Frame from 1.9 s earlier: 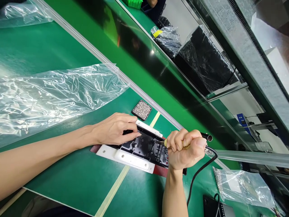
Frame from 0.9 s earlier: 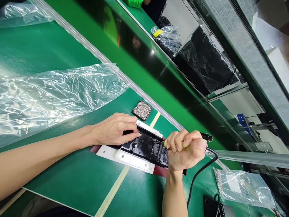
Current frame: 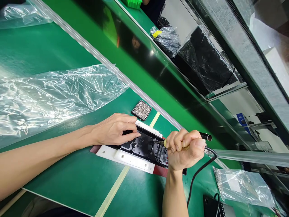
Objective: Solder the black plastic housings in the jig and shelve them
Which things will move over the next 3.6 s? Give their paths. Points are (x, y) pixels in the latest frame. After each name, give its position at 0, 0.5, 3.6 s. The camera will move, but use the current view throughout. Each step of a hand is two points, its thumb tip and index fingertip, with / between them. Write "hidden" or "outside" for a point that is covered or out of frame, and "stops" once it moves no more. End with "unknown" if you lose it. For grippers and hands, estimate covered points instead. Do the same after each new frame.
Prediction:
yellow-handled soldering iron: (182, 145) (183, 144) (262, 156)
black plastic housing: (144, 146) (144, 146) (60, 69)
left hand: (138, 133)/(132, 135) (138, 133)/(133, 135) outside/(34, 104)
right hand: (199, 136)/(185, 148) (190, 131)/(187, 146) unknown

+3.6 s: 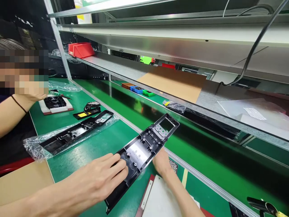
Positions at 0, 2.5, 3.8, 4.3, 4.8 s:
black plastic housing: (140, 156) (203, 152) stops
black plastic housing: (78, 131) (78, 131) (140, 174) (131, 177) (170, 198)
clear plastic bag: (75, 139) (84, 138) (119, 193) (180, 196) (180, 196)
left hand: (111, 186)/(125, 174) (121, 135)/(119, 130) (145, 181)/(141, 177) (97, 200)/(106, 195) (125, 209)/(144, 210)

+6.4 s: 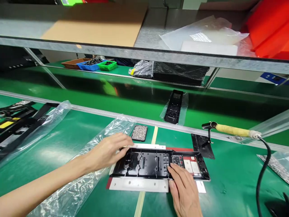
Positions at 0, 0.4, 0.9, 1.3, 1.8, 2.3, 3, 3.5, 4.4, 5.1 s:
yellow-handled soldering iron: (232, 130) (232, 130) (232, 130) (233, 131) (245, 132) (258, 143) (179, 152) (166, 160) (158, 159) (160, 162)
black plastic housing: (156, 165) (156, 164) (152, 165) (152, 165) (152, 165) (152, 165) (148, 162) (146, 162) (145, 162) (145, 165)
left hand: (126, 147)/(134, 146) (137, 131)/(138, 133) (139, 131)/(138, 134) (139, 136)/(138, 135) (157, 167)/(159, 169) (153, 173)/(159, 170) (149, 171)/(156, 170) (143, 167)/(148, 161) (138, 154)/(142, 151) (138, 132)/(140, 135)
right hand: (171, 182)/(169, 169) (177, 182)/(172, 170) (192, 174)/(187, 161) (221, 133)/(244, 134) (250, 128)/(250, 124) (248, 136)/(259, 133) (186, 136)/(181, 144) (171, 143)/(171, 163) (162, 143)/(161, 160) (160, 145)/(160, 160)

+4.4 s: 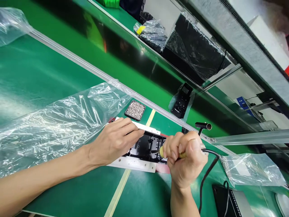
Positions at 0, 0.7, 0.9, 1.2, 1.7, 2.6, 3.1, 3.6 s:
yellow-handled soldering iron: (180, 153) (187, 161) (188, 160) (187, 158) (186, 156) (179, 153) stops
left hand: (139, 136)/(144, 133) (138, 110)/(138, 113) (140, 110)/(140, 112) (140, 110)/(139, 113) (140, 109)/(139, 111) (152, 139)/(148, 142) (150, 139)/(150, 142) (149, 140)/(152, 143)
right hand: (192, 138)/(182, 154) (186, 138)/(178, 153) (187, 139)/(180, 154) (187, 137)/(180, 152) (187, 137)/(181, 151) (188, 134)/(181, 150) stops

